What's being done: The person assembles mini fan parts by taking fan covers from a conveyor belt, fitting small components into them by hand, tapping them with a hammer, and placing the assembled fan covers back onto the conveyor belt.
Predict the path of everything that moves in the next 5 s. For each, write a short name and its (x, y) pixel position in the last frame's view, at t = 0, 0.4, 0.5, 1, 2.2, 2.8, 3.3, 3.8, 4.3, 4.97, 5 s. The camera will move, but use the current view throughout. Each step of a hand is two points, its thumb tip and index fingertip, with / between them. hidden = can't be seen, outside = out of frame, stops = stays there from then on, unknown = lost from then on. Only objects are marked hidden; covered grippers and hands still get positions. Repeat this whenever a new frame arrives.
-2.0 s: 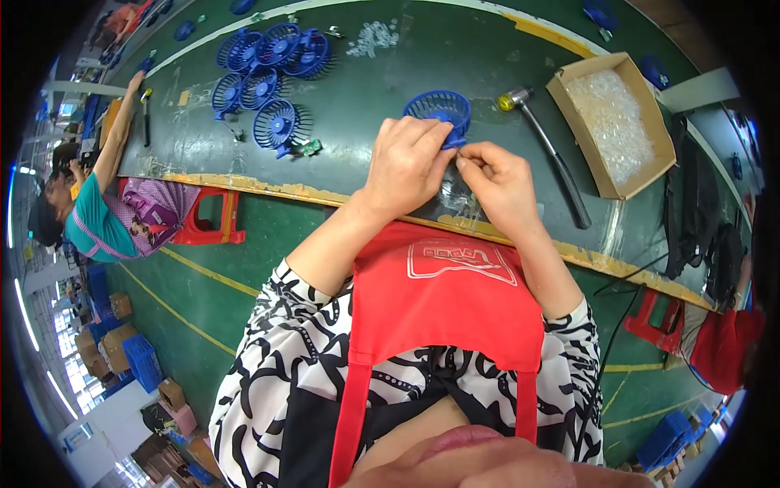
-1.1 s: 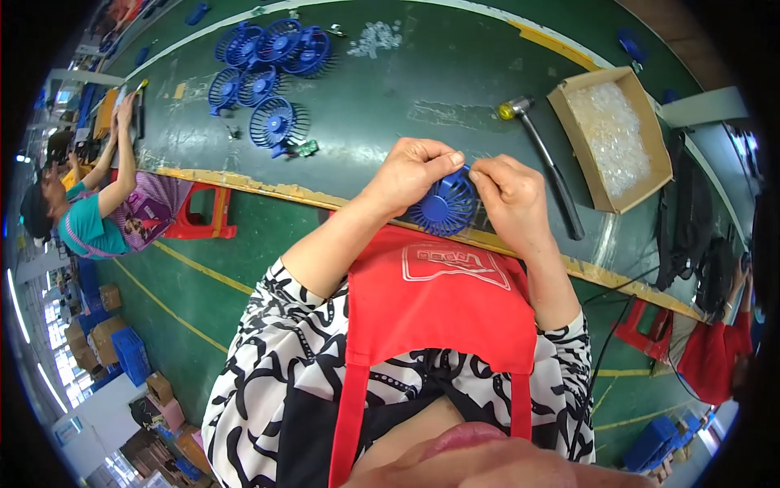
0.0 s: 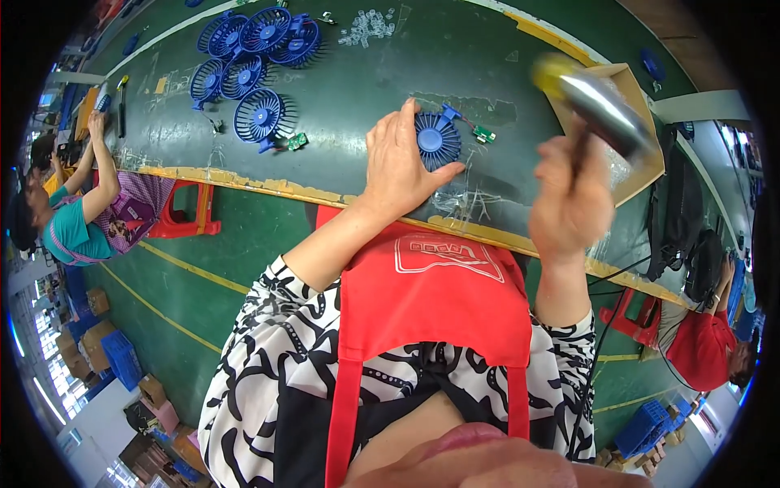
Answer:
hammer with yellow tip: (583, 140) (508, 142) (522, 141) (535, 149) stops
blue fan cover with circuit board: (435, 139) (434, 143) (433, 142) (441, 150) (460, 199) (466, 190) (460, 157) outside (608, 6) stops
blue fan cover with circuit board: hidden hidden hidden hidden hidden hidden hidden outside outside (445, 123) (444, 132)
left hand: (455, 167)/(412, 99) (455, 167)/(417, 101) (454, 170)/(417, 103) (396, 79)/(385, 72) (435, 139)/(441, 130) (441, 145)/(447, 139) (439, 116)/(447, 121) outside (500, 2)/outside (424, 160)/(420, 137) (422, 166)/(419, 145)
right hand: (550, 151)/(567, 121) (513, 153)/(514, 132) (514, 141)/(518, 126) (478, 133)/(469, 137) (468, 151)/(458, 155) (462, 148)/(455, 154) (457, 123)/(452, 131) (457, 119)/(457, 107) (459, 119)/(455, 110) (480, 107)/(469, 104) (482, 105)/(470, 102)

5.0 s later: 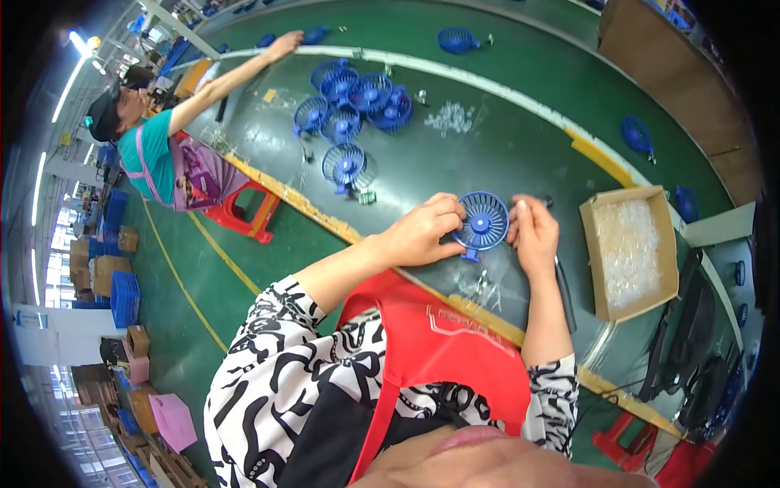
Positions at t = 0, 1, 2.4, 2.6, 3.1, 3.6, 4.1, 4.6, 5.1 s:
hammer with yellow tip: (557, 265) (557, 265) (557, 265) (557, 265) (557, 265) (534, 241) (578, 256) (540, 239) (546, 249)
blue fan cover with circuit board: (480, 221) (465, 213) (456, 268) (453, 269) (469, 256) (467, 222) (464, 220) (463, 224) (472, 238)
left hand: (456, 246)/(457, 227) (462, 247)/(472, 222) (475, 227)/(481, 233) (474, 227)/(479, 235) (499, 223)/(491, 232) (480, 250)/(463, 185) (482, 250)/(460, 182) (478, 255)/(462, 189) (483, 255)/(482, 207)
right hand: (519, 204)/(510, 200) (482, 256)/(484, 251) (492, 252)/(493, 248) (496, 252)/(497, 248) (529, 246)/(534, 240) (528, 260)/(540, 250) (538, 261)/(551, 236) (526, 233)/(530, 223) (506, 230)/(501, 230)

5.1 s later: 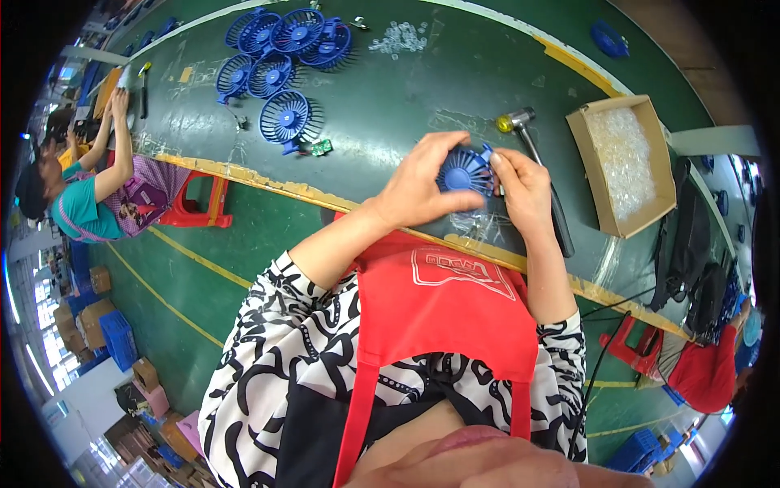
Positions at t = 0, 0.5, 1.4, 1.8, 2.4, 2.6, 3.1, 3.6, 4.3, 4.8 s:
blue fan cover with circuit board: (466, 177) (461, 180) (462, 244) (467, 234) (421, 137) (442, 50) outside outside hidden hidden
blue fan cover with circuit board: (297, 32) (297, 32) (297, 32) (297, 32) (297, 32) (297, 32) (297, 32) (302, 32) (438, 138) (430, 128)
left hand: (472, 188)/(461, 135) (397, 59)/(389, 60) (444, 172)/(452, 165) (448, 176)/(454, 166) (410, 106)/(397, 126) (435, 56)/(419, 69) (451, 31)/(443, 16) (321, 48)/(320, 44) (443, 183)/(440, 164) (444, 165)/(442, 138)
right hand: (491, 156)/(484, 156) (493, 158)/(488, 156) (473, 177)/(464, 181) (469, 175)/(462, 181) (466, 131)/(463, 134) (464, 137)/(462, 137) (465, 137)/(462, 136) (473, 133)/(467, 131) (484, 143)/(477, 144) (458, 179)/(456, 177)

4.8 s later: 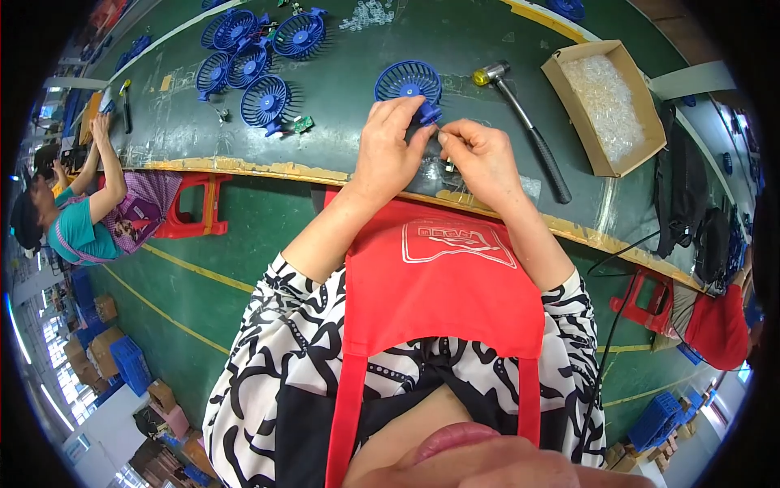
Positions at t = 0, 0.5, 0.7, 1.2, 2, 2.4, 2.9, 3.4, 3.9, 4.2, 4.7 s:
hammer with yellow tip: (528, 122) (528, 122) (528, 122) (528, 122) (522, 119) (614, 129) (522, 118) (528, 126) stops
blue fan cover with circuit board: (407, 89) (437, 109) (437, 144) (436, 166) (443, 118) (443, 119) (442, 120) (447, 130) (449, 134) (448, 135) (461, 144)
left hand: (427, 127)/(421, 100) (435, 125)/(436, 104) (441, 128)/(440, 118) (440, 122)/(445, 133) (458, 153)/(427, 87) unknown
right hand: (443, 139)/(441, 138) (458, 136)/(459, 131) (466, 137)/(466, 131) (473, 143)/(473, 142) (524, 138)/(534, 121) (562, 132)/(576, 96) (513, 119)/(518, 109) (474, 116)/(472, 120) (481, 116)/(475, 119) stops

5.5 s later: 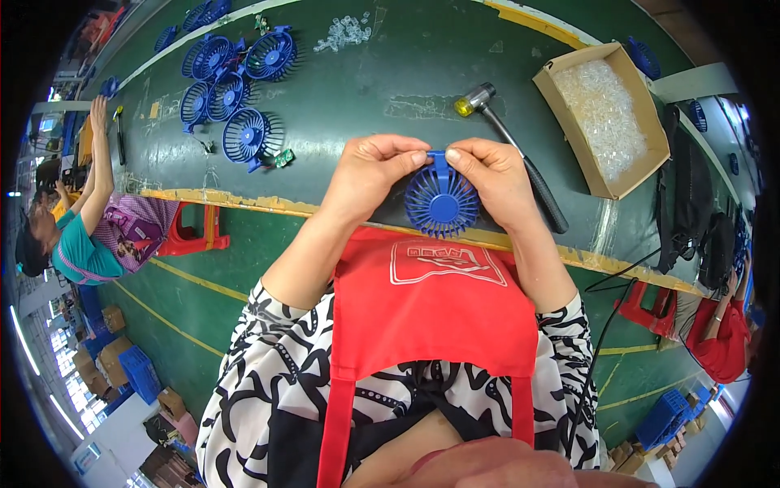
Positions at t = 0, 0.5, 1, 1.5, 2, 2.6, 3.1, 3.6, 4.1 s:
blue fan cover with circuit board: (441, 200) (410, 144) outside outside outside hidden hidden hidden hidden
blue fan cover with circuit board: hidden outside outside outside (402, 48) (406, 119) (402, 113) (402, 110) (412, 188)
left hand: (423, 156)/(428, 147) (399, 109)/(399, 123) outside outside (407, 95)/(396, 78) (418, 168)/(419, 136) (415, 158)/(414, 125) (414, 154)/(413, 125) (424, 151)/(425, 146)
right hand: (448, 155)/(441, 158) (439, 123)/(437, 133) (435, 129)/(436, 130) (430, 132)/(429, 132) (456, 110)/(447, 113) (447, 145)/(449, 148) (430, 166)/(426, 166) (430, 166)/(426, 164) (452, 166)/(450, 164)

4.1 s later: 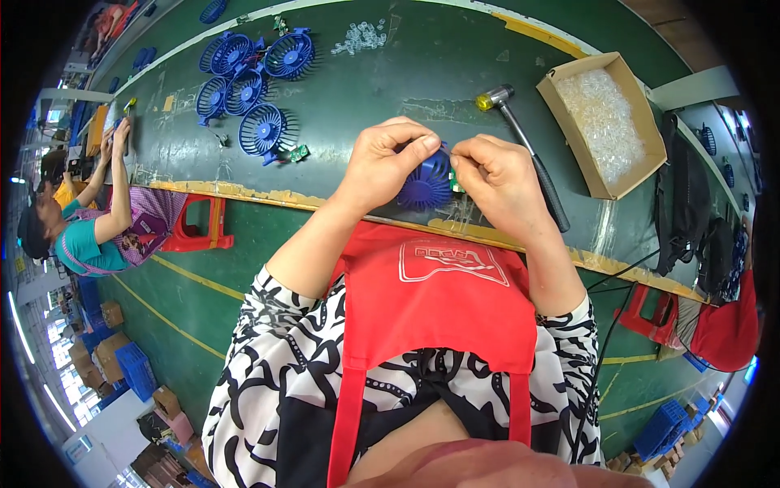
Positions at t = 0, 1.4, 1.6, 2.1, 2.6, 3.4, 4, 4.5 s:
hammer with yellow tip: (528, 146) (518, 128) (528, 162) (526, 144) stops
blue fan cover with circuit board: (423, 179) (441, 143) (440, 146) (430, 143) (427, 146) (428, 155) (424, 153) (424, 150)
blue fan cover with circuit board: hidden hidden hidden outside outside outside outside (249, 23)
left hand: (435, 144)/(436, 140) (459, 170)/(420, 103) (459, 171)/(423, 107) (447, 168)/(414, 95) (491, 24)/(490, 2) (532, 21)/(528, 1) outside (252, 30)/(248, 32)
right hand: (462, 158)/(460, 156) (519, 156)/(524, 131) (518, 174)/(519, 142) (457, 116)/(455, 119) (449, 121)/(447, 121) (441, 124)/(446, 128) stops

